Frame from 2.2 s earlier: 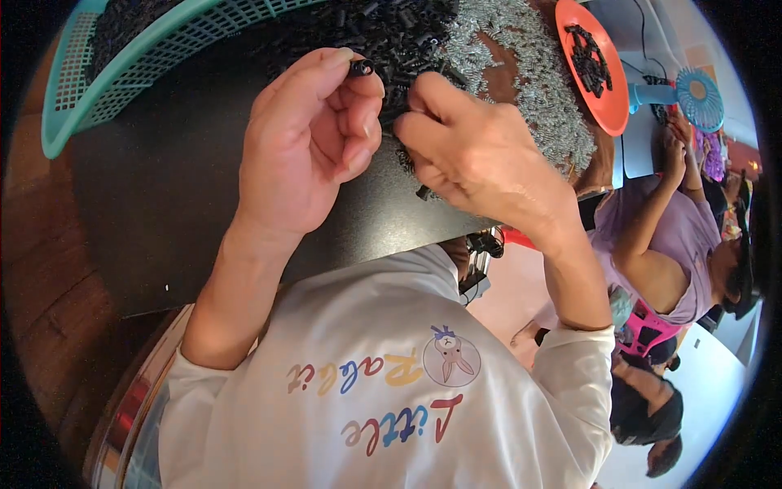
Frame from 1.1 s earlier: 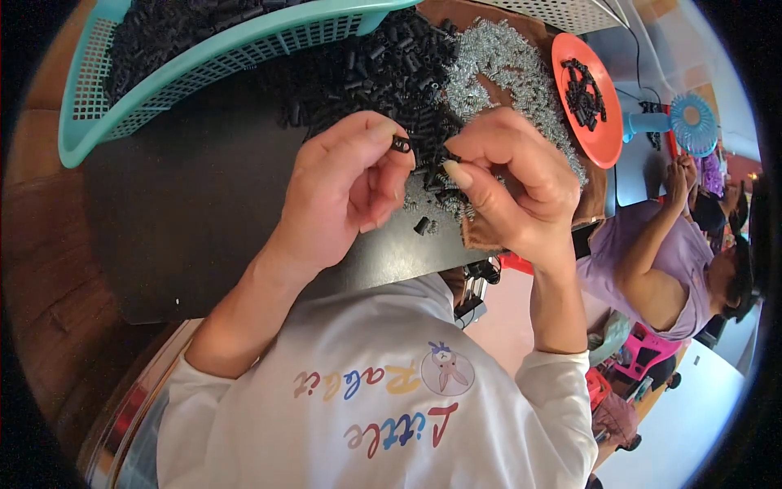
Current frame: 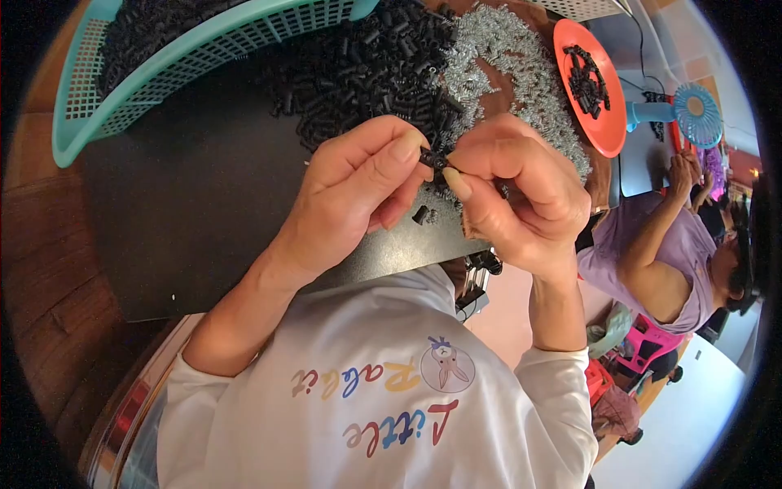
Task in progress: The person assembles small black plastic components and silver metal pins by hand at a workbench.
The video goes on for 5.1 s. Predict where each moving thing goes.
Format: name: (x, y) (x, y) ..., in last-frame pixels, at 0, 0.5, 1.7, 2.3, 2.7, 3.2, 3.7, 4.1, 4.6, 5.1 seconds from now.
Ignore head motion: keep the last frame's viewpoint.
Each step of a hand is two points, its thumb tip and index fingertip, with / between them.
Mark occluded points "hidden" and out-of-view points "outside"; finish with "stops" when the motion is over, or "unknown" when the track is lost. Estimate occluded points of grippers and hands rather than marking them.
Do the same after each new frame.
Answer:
black plastic barrel: (428, 158) (428, 163) (445, 186) (448, 189) (451, 192) (447, 200) (451, 204) (450, 214) (449, 221) (445, 227)
black plastic plunger: (446, 164) (441, 169) (461, 197) (461, 198) (459, 200) (459, 213) (462, 215) (461, 227) (452, 237) (444, 240)
left hand: (406, 136)/(427, 158) (413, 137)/(418, 179) (430, 165)/(437, 191) (441, 172)/(439, 195) (443, 172)/(442, 198) (435, 180)/(440, 200) (439, 187)/(439, 205) (445, 191)/(443, 218) (439, 181)/(423, 222) (450, 192)/(433, 222)
right hand: (454, 179)/(464, 167) (452, 179)/(463, 169) (461, 212)/(478, 194) (463, 209)/(477, 200) (463, 203)/(474, 198) (454, 224)/(476, 206) (456, 221)/(473, 207) (453, 234)/(474, 213) (443, 240)/(453, 191) (430, 243)/(474, 221)

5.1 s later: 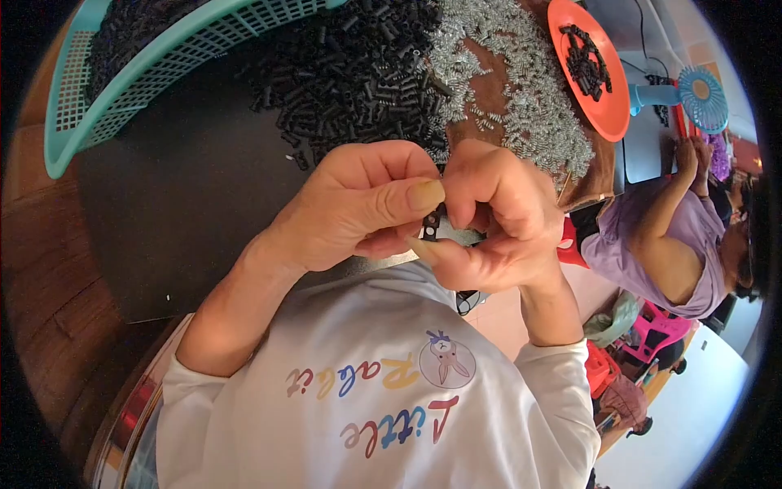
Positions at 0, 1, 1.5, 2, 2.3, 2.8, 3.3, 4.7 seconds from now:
black plastic barrel: (431, 219) (428, 216) (553, 119) (606, 77) hidden hidden hidden hidden
black plastic plunger: (430, 233) (426, 228) (554, 127) (608, 82) hidden hidden hidden hidden
left hand: (434, 182)/(419, 213) (429, 174)/(398, 210) (397, 129)/(406, 198) (356, 104)/(384, 166) (235, 64)/(294, 103) (205, 69)/(260, 94) (177, 78)/(228, 96) (181, 81)/(231, 96)
right hand: (416, 236)/(461, 212) (418, 221)/(463, 206) (453, 216)/(482, 179) (600, 89)/(607, 74) (474, 114)/(458, 83) (420, 129)/(405, 107) (455, 186)/(444, 163) (413, 130)/(394, 114)

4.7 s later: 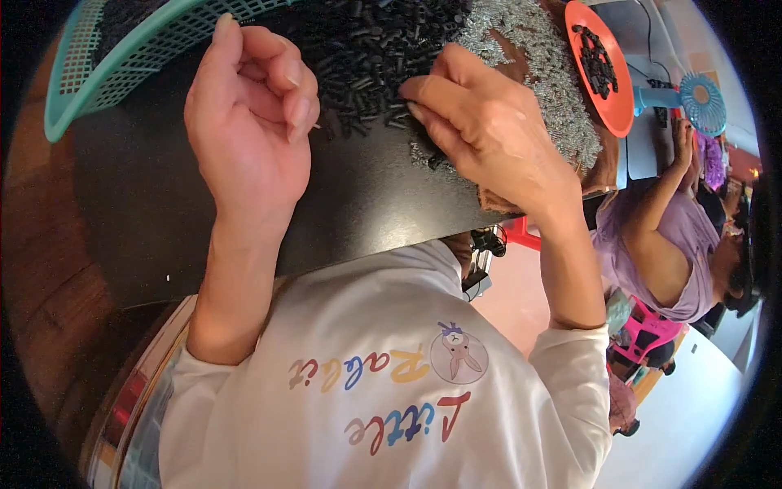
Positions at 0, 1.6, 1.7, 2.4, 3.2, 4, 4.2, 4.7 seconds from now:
black plastic barrel: hidden hidden hidden (467, 95) (463, 73) (454, 91) (460, 104) (476, 124)
small silver metal spring: hidden hidden hidden hidden hidden hidden (511, 126) (495, 128)
left hand: (216, 30)/(272, 49) (207, 34)/(257, 49) (207, 34)/(258, 48) (437, 51)/(463, 101) (445, 54)/(459, 58) (428, 51)/(454, 92) (448, 70)/(461, 101) (463, 91)/(473, 119)
right hand: (442, 109)/(424, 92) (412, 75)/(412, 62) (412, 76)/(410, 64) (465, 124)/(464, 79) (527, 121)/(533, 110) (519, 122)/(527, 115) (526, 140)/(534, 140) (514, 139)/(521, 139)

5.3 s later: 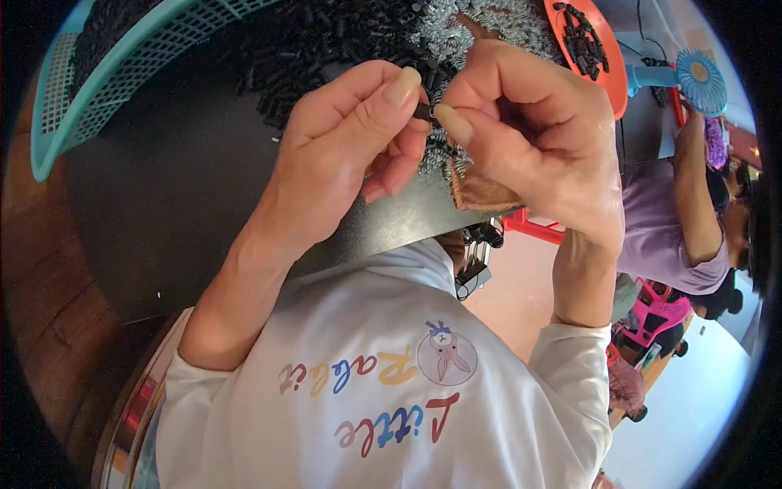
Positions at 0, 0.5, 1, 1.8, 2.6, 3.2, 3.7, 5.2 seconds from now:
black plastic barrel: (423, 112) (376, 86) (321, 61) (368, 105) (422, 129) (441, 144) (439, 155) (432, 175)
black plastic plunger: hidden hidden (411, 166) (386, 97) (445, 135) (460, 156) (453, 167) (447, 184)
left hand: (404, 74)/(422, 121) (323, 30)/(357, 78) (279, 39)/(321, 87) (337, 80)/(369, 121) (386, 99)/(415, 128) (425, 110)/(417, 163) (420, 122)/(427, 154) (420, 142)/(416, 173)
right hand: (451, 121)/(468, 123) (401, 65)/(431, 64) (444, 175)/(435, 156) (413, 105)/(397, 83) (445, 151)/(461, 134) (452, 180)/(474, 146) (451, 191)/(468, 158) (448, 200)/(466, 178)

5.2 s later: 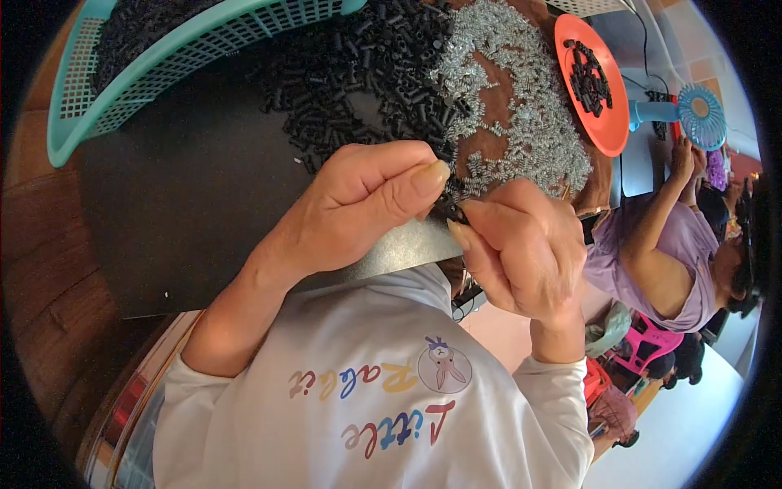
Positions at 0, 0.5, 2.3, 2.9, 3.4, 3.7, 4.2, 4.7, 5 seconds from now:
black plastic barrel: (445, 205) (449, 209) (441, 230) (441, 197) (436, 192) (442, 194) (442, 209) (442, 234) (445, 247)
black plastic plunger: (457, 214) (453, 216) (438, 241) (442, 206) (439, 201) (444, 203) (440, 220) (440, 243) (443, 252)
left hand: (437, 176)/(430, 202) (439, 182)/(425, 204) (452, 184)/(440, 229) (448, 156)/(435, 188) (440, 153)/(425, 187) (439, 154)/(424, 192) (442, 169)/(427, 204) (451, 189)/(420, 229) (458, 208)/(425, 242)
right hand: (456, 228)/(475, 210) (457, 228)/(464, 214) (409, 243)/(454, 197) (431, 218)/(461, 207) (435, 209)/(455, 204) (434, 216)/(460, 207) (426, 229)/(443, 168) (407, 247)/(458, 218) (403, 263)/(456, 234)

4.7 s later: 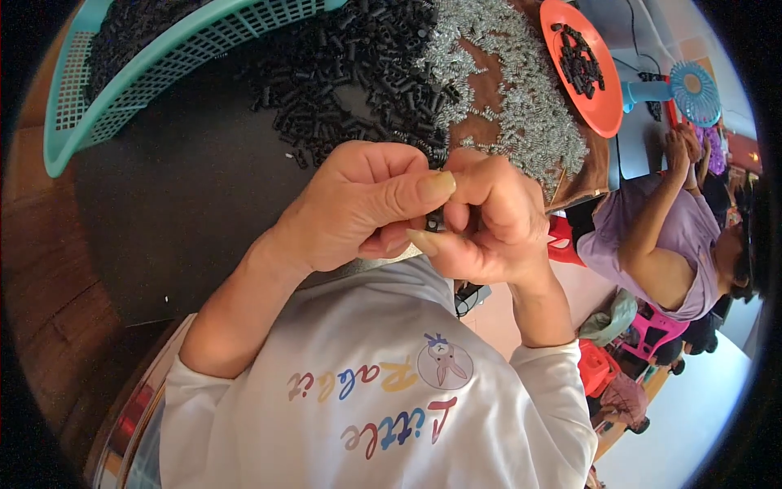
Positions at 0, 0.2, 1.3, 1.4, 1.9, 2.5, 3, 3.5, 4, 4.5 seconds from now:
black plastic barrel: hidden hidden hidden hidden hidden hidden (379, 101) (419, 143) (391, 92) (410, 109)
left hand: (439, 172)/(411, 215) (447, 191)/(417, 229) (171, 66)/(242, 106) (155, 78)/(222, 113) (143, 90)/(194, 113) (152, 87)/(195, 112) (272, 65)/(305, 91) (407, 122)/(403, 143) (359, 78)/(390, 84) (383, 94)/(408, 106)
right hand: (399, 235)/(449, 202) (396, 250)/(447, 217) (414, 97)/(384, 72) (413, 80)/(381, 58) (384, 104)/(334, 89) (318, 90)/(316, 81) (386, 119)/(388, 97) (429, 159)/(429, 129) (527, 143)/(526, 129) (507, 114)/(506, 104)

